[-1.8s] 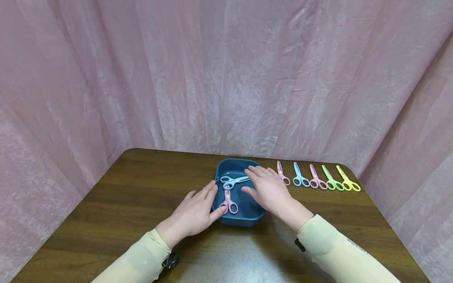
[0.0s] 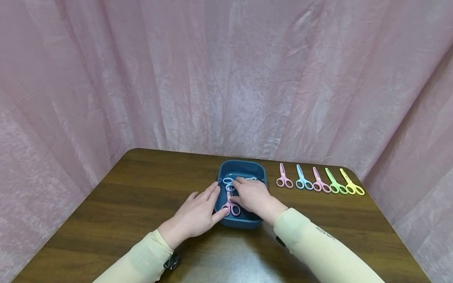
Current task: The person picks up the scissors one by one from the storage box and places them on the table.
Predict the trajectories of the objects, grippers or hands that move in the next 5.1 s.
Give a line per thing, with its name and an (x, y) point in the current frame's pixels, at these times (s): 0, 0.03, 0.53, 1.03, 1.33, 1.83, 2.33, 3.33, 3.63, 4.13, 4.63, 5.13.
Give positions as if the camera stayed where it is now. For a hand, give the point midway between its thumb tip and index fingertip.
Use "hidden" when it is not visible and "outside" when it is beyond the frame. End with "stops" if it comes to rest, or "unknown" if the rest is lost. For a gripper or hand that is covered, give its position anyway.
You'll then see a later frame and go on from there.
light blue scissors: (236, 182) (236, 182) (236, 182) (236, 182) (237, 183) (240, 185) (244, 186) (247, 188) (248, 188) (246, 189) (245, 188) (249, 186)
right hand: (229, 190) (229, 189) (227, 189) (226, 189) (227, 190) (227, 191) (231, 194) (238, 199) (239, 201) (239, 201) (239, 200) (243, 198)

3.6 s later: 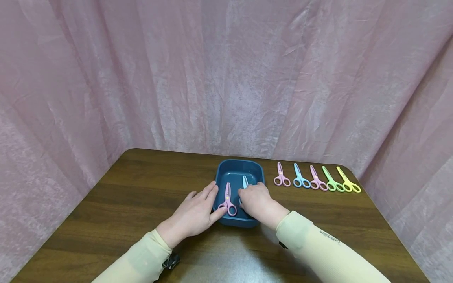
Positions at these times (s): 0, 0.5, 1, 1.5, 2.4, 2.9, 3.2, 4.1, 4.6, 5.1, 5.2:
light blue scissors: (246, 187) (244, 188) (244, 187) (247, 185) (255, 183) (269, 184) (279, 185) (301, 205) (305, 209) stops
right hand: (238, 200) (237, 199) (237, 199) (242, 197) (250, 197) (266, 199) (277, 203) (297, 219) (300, 223) stops

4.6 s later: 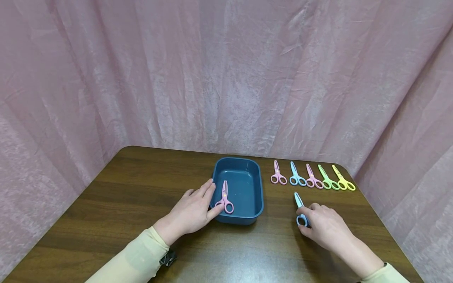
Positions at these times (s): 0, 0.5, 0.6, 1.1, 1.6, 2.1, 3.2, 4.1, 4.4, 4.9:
light blue scissors: (301, 207) (302, 208) (302, 208) (303, 210) (304, 211) (306, 211) (328, 213) (347, 215) (353, 216) (360, 216)
right hand: (296, 221) (296, 222) (297, 222) (295, 226) (294, 232) (295, 233) (316, 232) (333, 231) (340, 231) (347, 231)

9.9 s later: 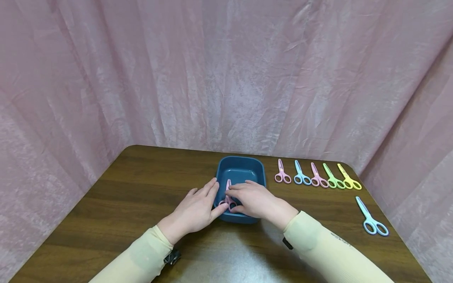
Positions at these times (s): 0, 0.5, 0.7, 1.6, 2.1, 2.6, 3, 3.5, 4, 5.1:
pink scissors: (228, 197) (228, 197) (228, 197) (232, 195) (236, 193) (236, 193) stops

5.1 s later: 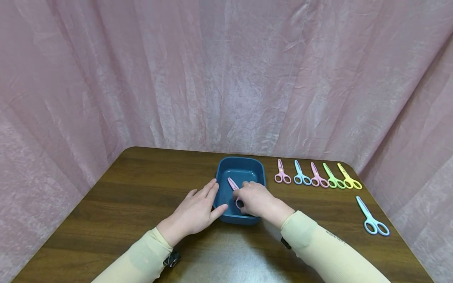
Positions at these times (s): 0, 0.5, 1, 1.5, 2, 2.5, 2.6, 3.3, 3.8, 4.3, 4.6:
pink scissors: (237, 191) (237, 188) (239, 183) (246, 181) (255, 178) (269, 178) (270, 178) (286, 186) (290, 195) (292, 201) (291, 203)
right hand: (235, 204) (236, 201) (237, 198) (243, 196) (253, 194) (267, 195) (269, 196) (284, 204) (289, 213) (288, 216) (288, 217)

